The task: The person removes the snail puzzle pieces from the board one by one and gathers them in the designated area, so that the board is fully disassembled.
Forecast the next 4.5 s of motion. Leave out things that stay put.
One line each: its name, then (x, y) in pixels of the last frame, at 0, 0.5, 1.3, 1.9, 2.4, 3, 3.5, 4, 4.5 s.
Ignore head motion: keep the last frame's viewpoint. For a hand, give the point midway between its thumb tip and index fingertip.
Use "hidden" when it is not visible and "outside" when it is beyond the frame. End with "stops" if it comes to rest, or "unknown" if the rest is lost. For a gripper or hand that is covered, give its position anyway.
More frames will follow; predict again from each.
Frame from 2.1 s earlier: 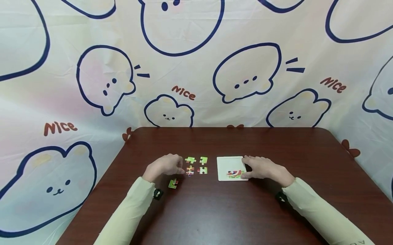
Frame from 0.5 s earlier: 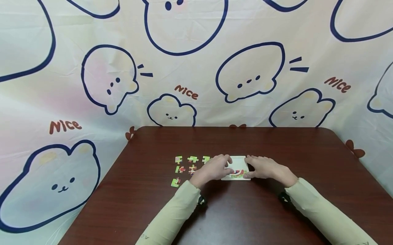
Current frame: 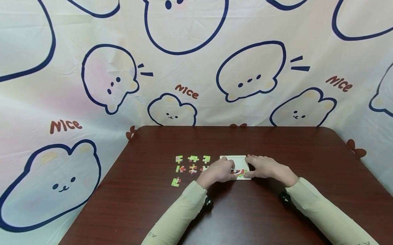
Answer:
purple-striped and green puzzle piece: (236, 173) (237, 173) (237, 173) (237, 174) (234, 174) (224, 174) (211, 176) (201, 180) (194, 183)
left hand: (231, 173) (231, 174) (230, 174) (230, 171) (228, 171) (218, 171) (206, 174) (196, 178) (188, 180)

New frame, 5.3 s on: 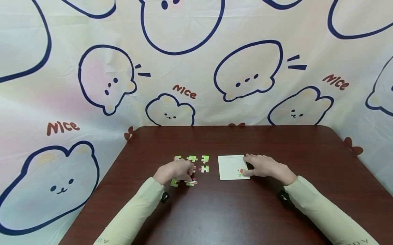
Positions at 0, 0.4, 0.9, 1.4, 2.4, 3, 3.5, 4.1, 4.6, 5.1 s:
red, white and green corner puzzle piece: (241, 173) (241, 173) (241, 173) (241, 173) (241, 173) (241, 173) (241, 172) (237, 168) (223, 165) (210, 172)
left hand: (186, 180) (197, 172) (214, 166) (228, 169) (233, 175) (234, 172) (237, 171) (232, 165) (220, 161) (206, 168)

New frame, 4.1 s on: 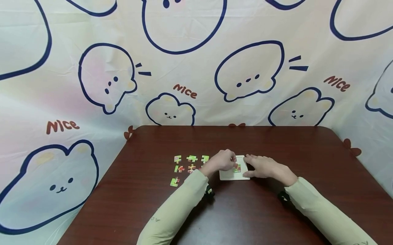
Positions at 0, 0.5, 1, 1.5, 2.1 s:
red, white and green corner puzzle piece: (237, 168) (224, 165) (210, 172) (206, 180) (206, 182)
left hand: (232, 165) (220, 161) (207, 168) (203, 175) (203, 177)

